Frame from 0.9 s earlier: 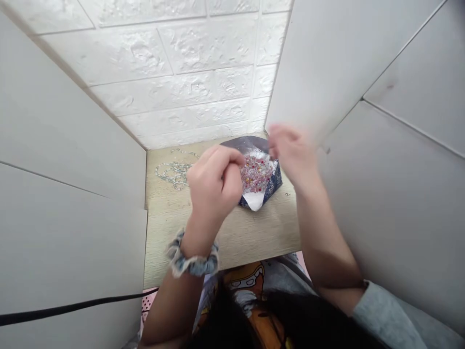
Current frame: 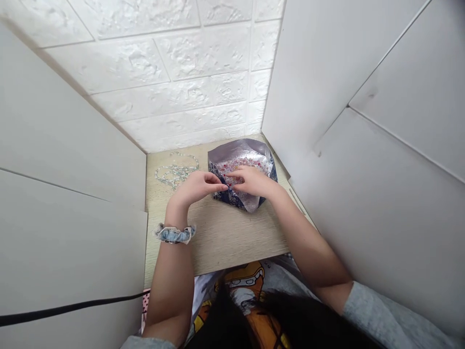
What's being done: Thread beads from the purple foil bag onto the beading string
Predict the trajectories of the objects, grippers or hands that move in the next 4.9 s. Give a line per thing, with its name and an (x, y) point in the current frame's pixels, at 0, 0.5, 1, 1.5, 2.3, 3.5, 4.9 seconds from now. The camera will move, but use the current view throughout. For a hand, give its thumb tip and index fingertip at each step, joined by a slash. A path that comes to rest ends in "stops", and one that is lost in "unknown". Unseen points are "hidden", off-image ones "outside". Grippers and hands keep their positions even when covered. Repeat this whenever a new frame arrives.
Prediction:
left hand: (225, 188)/(222, 190) (215, 170)/(212, 177) (231, 166)/(234, 160) (230, 172)/(229, 179) (207, 162)/(204, 166) (225, 163)/(228, 167) (226, 162)/(229, 166)
right hand: (234, 187)/(225, 178) (236, 168)/(233, 171) (228, 171)/(226, 179) (240, 171)/(236, 174) (235, 185)/(232, 186) (232, 163)/(232, 161) (229, 163)/(230, 161)

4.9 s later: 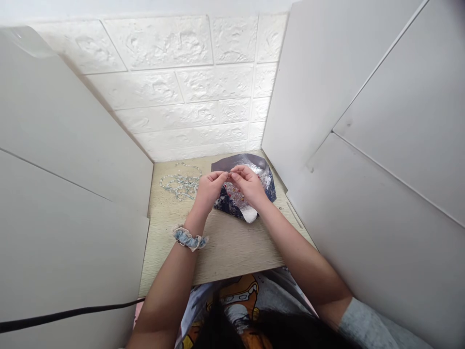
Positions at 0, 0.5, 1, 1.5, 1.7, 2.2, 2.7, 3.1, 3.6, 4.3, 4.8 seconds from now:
left hand: (228, 173)/(231, 177) (228, 173)/(231, 178) (229, 173)/(230, 179) (231, 173)/(230, 182) (232, 174)/(233, 181) (235, 178)/(231, 185) (226, 172)/(224, 178) (231, 183)/(231, 188) (218, 181)/(217, 188) (221, 182)/(221, 190) (224, 179)/(221, 189)
right hand: (232, 174)/(232, 172) (230, 176)/(231, 175) (230, 175)/(231, 174) (232, 175)/(229, 177) (232, 176)/(229, 180) (237, 177)/(234, 180) (238, 204)/(239, 202) (236, 192)/(229, 193) (255, 185)/(249, 175) (243, 183)/(235, 173) (251, 162)/(239, 172)

